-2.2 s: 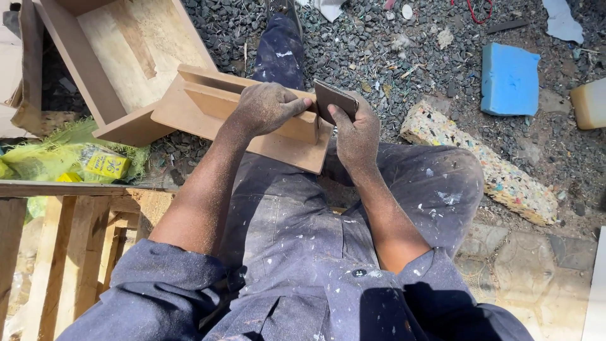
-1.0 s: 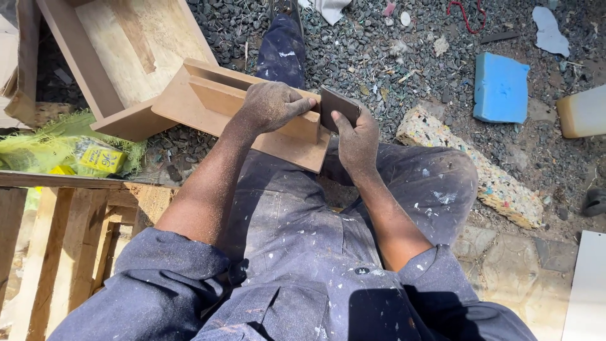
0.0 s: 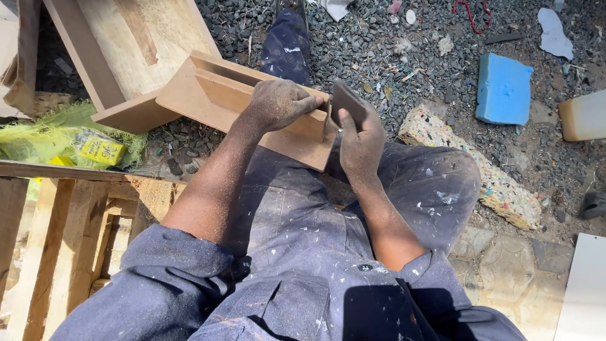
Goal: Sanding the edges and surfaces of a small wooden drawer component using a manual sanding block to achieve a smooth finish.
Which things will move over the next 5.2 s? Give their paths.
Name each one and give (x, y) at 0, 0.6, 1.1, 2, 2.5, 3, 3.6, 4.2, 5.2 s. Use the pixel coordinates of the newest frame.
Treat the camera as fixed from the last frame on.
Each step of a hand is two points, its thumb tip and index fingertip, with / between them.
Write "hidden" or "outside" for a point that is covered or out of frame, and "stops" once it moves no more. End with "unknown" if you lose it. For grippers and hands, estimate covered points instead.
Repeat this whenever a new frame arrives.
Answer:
dark folded sandpaper block: (347, 104) (349, 97) (340, 102) (349, 124) (343, 124) (344, 125) (339, 129) stops
left hand: (318, 101)/(302, 119) (319, 101)/(303, 119) (321, 98)/(304, 119) (324, 101)/(307, 120) (329, 107)/(314, 123) (328, 104)/(313, 120) (326, 106)/(311, 120) (324, 102)/(310, 116) (326, 103)/(308, 114)
right hand: (342, 109)/(348, 101) (349, 103)/(346, 99) (331, 109)/(337, 93) (345, 123)/(348, 125) (336, 130)/(335, 133) (337, 126)/(347, 122) (337, 129)/(338, 131) stops

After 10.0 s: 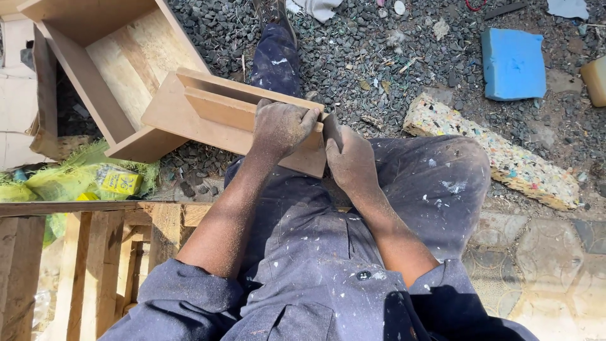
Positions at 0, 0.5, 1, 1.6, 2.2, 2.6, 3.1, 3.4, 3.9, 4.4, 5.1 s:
right hand: (331, 142)/(334, 141) (336, 136)/(340, 135) (331, 141)/(333, 136) (331, 141)/(333, 144) (329, 140)/(333, 142) (334, 133)/(336, 135) (336, 129)/(336, 128) (334, 126)/(337, 125) (331, 139)/(330, 133) (332, 140)/(334, 139) (326, 142)/(325, 143)

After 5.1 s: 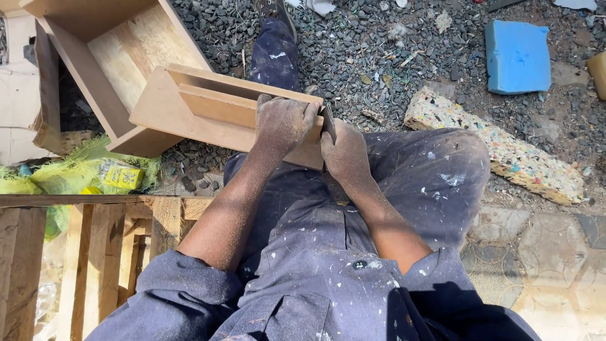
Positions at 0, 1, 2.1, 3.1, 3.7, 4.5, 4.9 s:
wooden drawer component with two rails: (230, 114) (232, 116) (240, 115) stops
dark folded sandpaper block: (329, 126) (334, 121) (344, 120) (349, 115) (344, 117) (335, 124) (334, 120)
right hand: (326, 134)/(325, 136) (331, 126)/(333, 126) (342, 130)/(340, 117) (345, 123)/(348, 114) (333, 120)/(345, 109) (326, 129)/(333, 123) (331, 123)/(335, 121)

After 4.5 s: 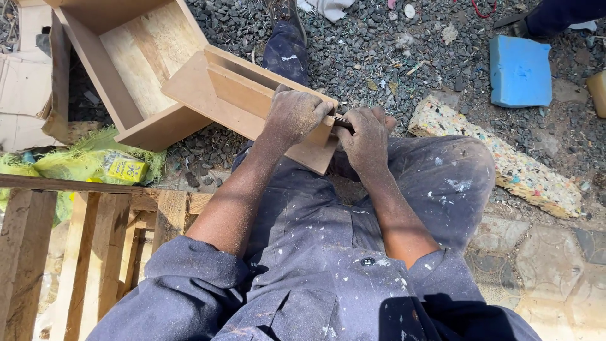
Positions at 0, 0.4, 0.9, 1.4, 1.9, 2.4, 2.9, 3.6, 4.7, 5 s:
dark folded sandpaper block: (345, 124) (345, 120) (340, 126) (347, 117) (366, 107) (355, 113) (363, 102) (344, 117) (340, 124) (347, 112)
left hand: (336, 101)/(324, 114) (336, 100)/(323, 115) (332, 102)/(321, 114) (328, 99)/(317, 112) (329, 106)/(321, 116) (325, 102)/(316, 115) (324, 100)/(312, 118) (323, 100)/(312, 115) (326, 101)/(316, 116) (328, 102)/(317, 116)
right hand: (335, 129)/(343, 123) (341, 124)/(346, 121) (333, 133)/(338, 127) (341, 122)/(350, 121) (366, 106)/(375, 106) (365, 102)/(357, 110) (352, 112)/(372, 89) (335, 132)/(344, 109) (329, 142)/(338, 107) (345, 129)/(342, 108)

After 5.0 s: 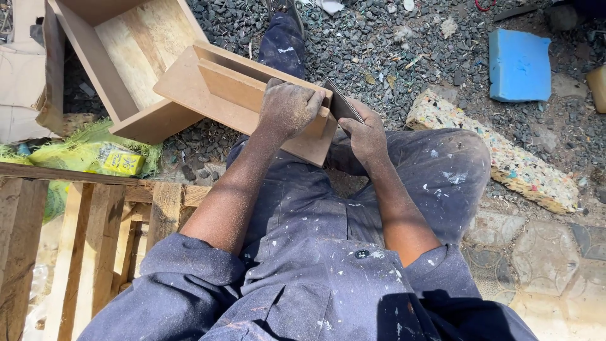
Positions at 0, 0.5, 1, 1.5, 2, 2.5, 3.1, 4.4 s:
wooden drawer component with two rails: (246, 100) (245, 101) (251, 102) (253, 101) (271, 102) (275, 102) (272, 101) (266, 103)
dark folded sandpaper block: (343, 104) (347, 105) (368, 92) (357, 104) (340, 113) (342, 115) (322, 128) (309, 136)
left hand: (323, 94)/(312, 108) (322, 94)/(311, 112) (320, 90)/(307, 111) (321, 91)/(306, 111) (318, 96)/(310, 111) (321, 94)/(311, 111) (312, 96)/(297, 110) (295, 109)/(291, 106)
right hand: (340, 121)/(337, 100) (346, 126)/(341, 102) (375, 96)/(374, 89) (362, 113)/(360, 100) (322, 129)/(347, 102) (323, 130)/(345, 105) (309, 142)/(327, 125) (302, 145)/(318, 133)

